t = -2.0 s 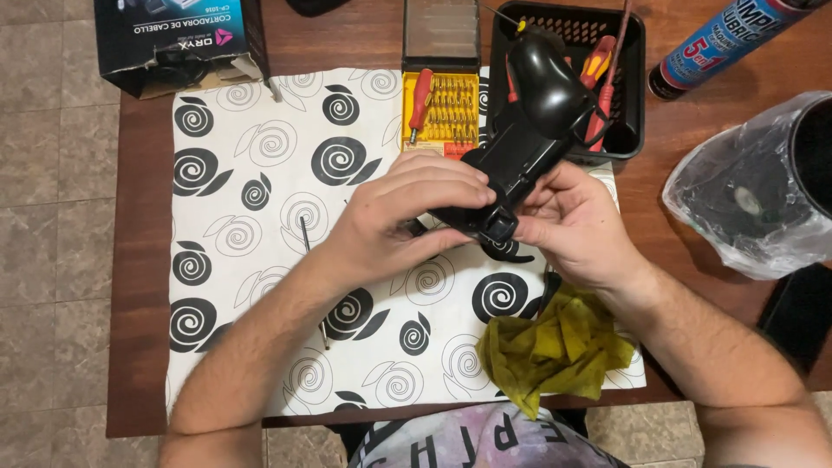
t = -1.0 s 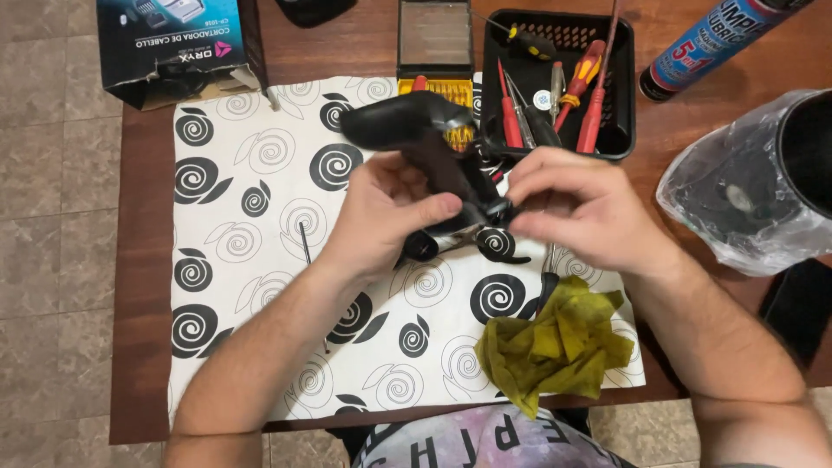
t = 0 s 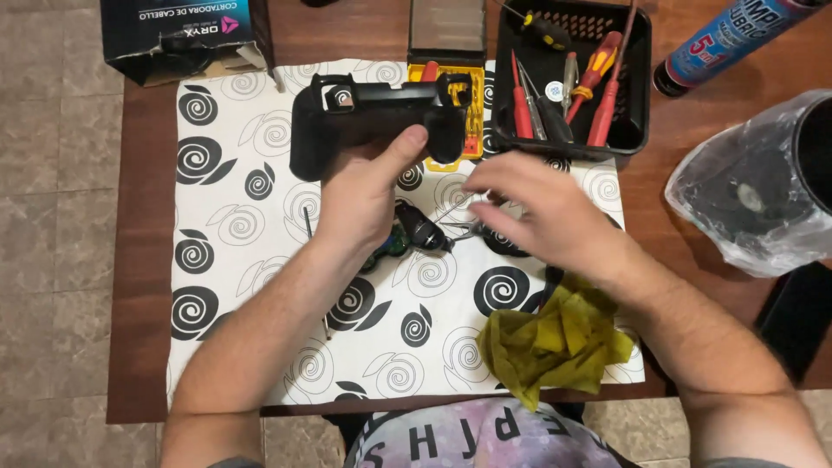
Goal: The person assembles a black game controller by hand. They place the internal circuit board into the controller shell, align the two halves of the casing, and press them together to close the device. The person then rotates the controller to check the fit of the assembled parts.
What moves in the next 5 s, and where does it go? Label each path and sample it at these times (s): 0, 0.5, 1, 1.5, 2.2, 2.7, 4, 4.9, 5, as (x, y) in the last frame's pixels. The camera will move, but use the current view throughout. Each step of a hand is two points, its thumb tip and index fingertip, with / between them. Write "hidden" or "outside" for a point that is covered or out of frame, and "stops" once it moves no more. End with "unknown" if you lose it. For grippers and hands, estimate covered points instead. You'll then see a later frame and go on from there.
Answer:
black controller back shell: (380, 117) (397, 143) (398, 143) (407, 156) (416, 173) (403, 170) (411, 178) (405, 165) (404, 162)
small black trigger button: (498, 193) (475, 211) (516, 93) (506, 128) (496, 163) (484, 162) (497, 155) hidden hidden
left hand: (431, 140)/(417, 115) (442, 162)/(414, 140) (434, 166)/(415, 139) (443, 174)/(420, 155) (455, 183)/(433, 171) (443, 177)/(417, 159) (445, 187)/(416, 172) (454, 176)/(408, 109) (450, 172)/(407, 106)
right hand: (472, 203)/(460, 186) (473, 233)/(461, 208) (519, 110)/(514, 70) (521, 115)/(505, 105) (514, 153)/(490, 151) (495, 201)/(483, 157) (475, 191)/(480, 128) (489, 175)/(494, 141) (486, 171)/(493, 128)

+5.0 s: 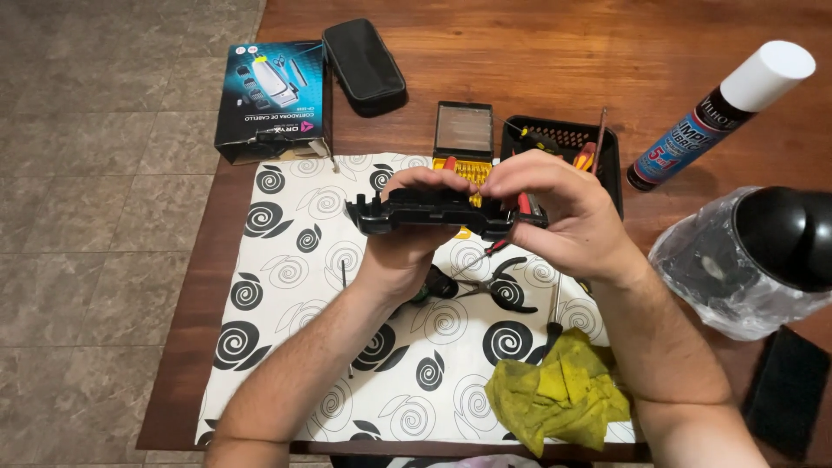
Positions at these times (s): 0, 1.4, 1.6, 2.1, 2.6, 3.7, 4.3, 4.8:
black controller back shell: (433, 214) (433, 230) (437, 231) (451, 240) (453, 245) (443, 246) (448, 241) (463, 209)
small black trigger button: hidden hidden (478, 120) (432, 197) (418, 216) (398, 237) hidden hidden
left hand: (464, 225)/(436, 180) (445, 235)/(428, 224) (441, 223)/(434, 227) (455, 242)/(438, 225) (467, 242)/(468, 226) (460, 236)/(449, 235) (431, 225)/(443, 237) (475, 229)/(463, 173)
right hand: (489, 222)/(493, 191) (425, 182)/(416, 164) (475, 137)/(470, 107) (436, 213)/(440, 179) (427, 235)/(422, 209) (421, 246)/(400, 238) (515, 253)/(506, 216) (521, 233)/(524, 219)

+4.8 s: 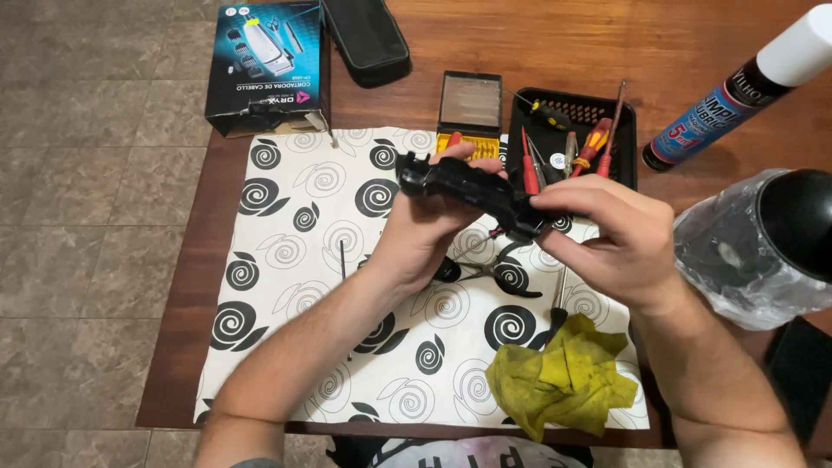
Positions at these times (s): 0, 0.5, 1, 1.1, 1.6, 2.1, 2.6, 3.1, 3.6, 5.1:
black controller back shell: (471, 191) (484, 188) (488, 251) (485, 259) (483, 269) (476, 269) (467, 270) (469, 267) (461, 277) (351, 302)
controller half with green circuit board and blue battery: (419, 279) (419, 279) (419, 279) (419, 279) (419, 279) (419, 279) (419, 279) (419, 279) (419, 279) (387, 275)
left hand: (484, 213)/(472, 151) (472, 194)/(486, 171) (473, 223)/(510, 241) (468, 230)/(500, 252) (435, 222)/(441, 203) (503, 223)/(513, 215) (497, 231)/(505, 226) (477, 210)/(478, 185) (398, 299)/(395, 276) (362, 318)/(327, 269)
right hand: (533, 219)/(538, 204) (504, 270)/(512, 237) (549, 215)/(528, 180) (546, 242)/(528, 195) (544, 269)/(538, 226) (534, 273)/(533, 238) (524, 279)/(521, 250) (527, 279)/(525, 253) (517, 287)/(513, 261) (438, 300)/(415, 235)

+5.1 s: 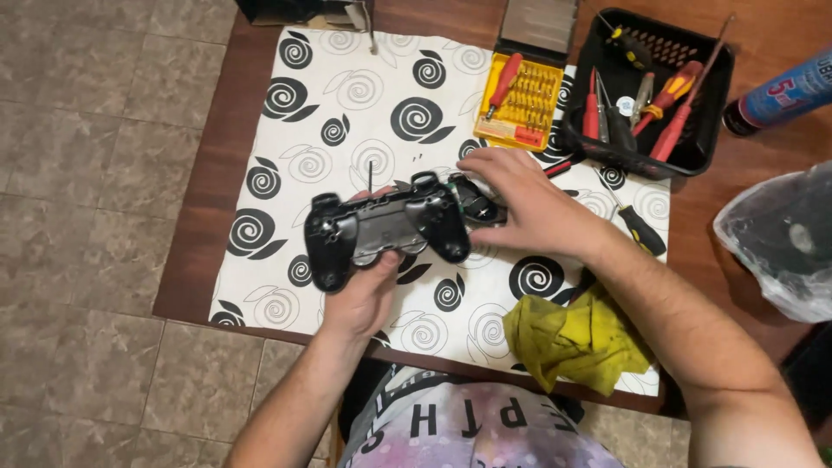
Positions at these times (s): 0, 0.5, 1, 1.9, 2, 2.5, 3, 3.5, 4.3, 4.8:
black controller back shell: (385, 227) (368, 241) (334, 232) (364, 193) (368, 190) (366, 159) (386, 135) (403, 103) (446, 136) (438, 170)
controller half with green circuit board and blue battery: (452, 198) (427, 199) (402, 216) stops
left hand: (395, 246)/(362, 188) (377, 260)/(345, 209) (345, 249)/(310, 201) (382, 214)/(363, 165) (385, 215)/(363, 164) (385, 187)/(342, 127) (367, 131)/(344, 100) (385, 132)/(344, 87) (419, 134)/(415, 98) (424, 142)/(432, 117)
right hand: (473, 241)/(460, 167) (462, 221)/(466, 163) (474, 247)/(484, 228) (469, 188)/(467, 176) (438, 178)/(433, 164) (369, 189)/(376, 130) (354, 196)/(376, 187) (423, 175)/(427, 149) (507, 152)/(516, 135) (509, 153)/(501, 153)

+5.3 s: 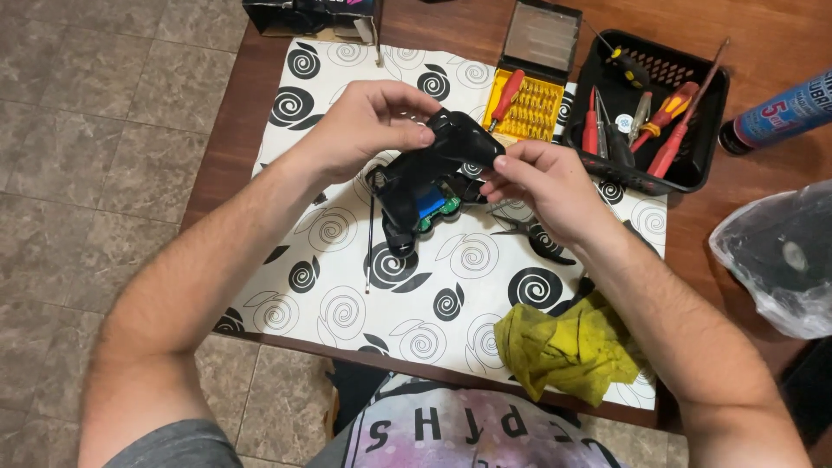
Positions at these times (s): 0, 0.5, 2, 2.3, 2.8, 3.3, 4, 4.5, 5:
black controller back shell: (432, 169) (428, 151) (429, 197) stops
left hand: (431, 141)/(438, 111) (448, 139)/(453, 106) (436, 161)/(431, 147) (437, 166)/(435, 153) (439, 169)/(442, 160) (446, 171)/(446, 152) (443, 167)/(440, 152) (442, 167)/(439, 151) (417, 170)/(421, 160)
right hand: (496, 162)/(492, 171) (473, 155)/(483, 81) (464, 216)/(444, 144) (475, 214)/(443, 149) (475, 226)/(447, 161) (468, 194)/(458, 157) (453, 170)/(443, 154) stops

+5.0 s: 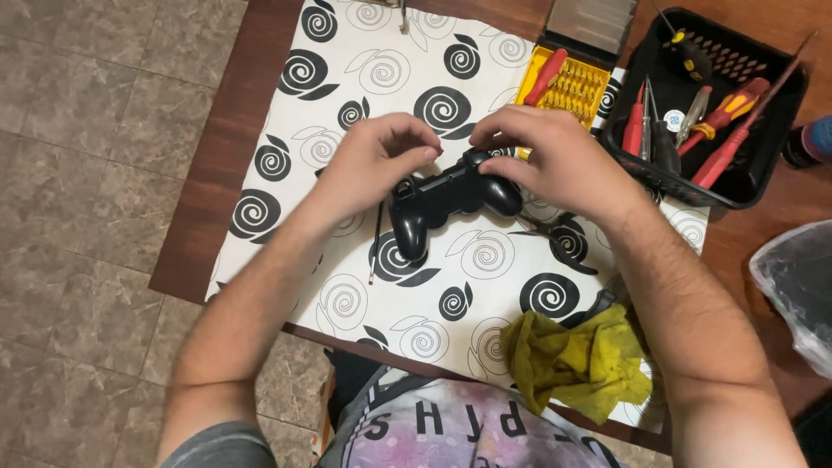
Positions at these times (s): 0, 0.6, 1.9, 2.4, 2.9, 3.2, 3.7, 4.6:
black controller back shell: (450, 196) (505, 221) (506, 219) (496, 226) (501, 217) (498, 217) (500, 216) (492, 207)
small black trigger button: hidden (335, 175) (317, 181) (417, 173) (460, 171) (458, 174) (462, 180) (465, 164)
left hand: (437, 160)/(443, 148) (521, 196)/(523, 190) (340, 182)/(332, 164) (438, 184)/(432, 167) (451, 183)/(465, 164) (447, 190)/(460, 169) (454, 209)/(462, 159) (457, 183)/(458, 145)
right hand: (482, 167)/(473, 141) (544, 193)/(545, 175) (554, 201)/(566, 182) (541, 210)/(553, 195) (549, 203)/(562, 187) (547, 203)/(564, 188) (547, 202)/(561, 185) (543, 202)/(553, 184)

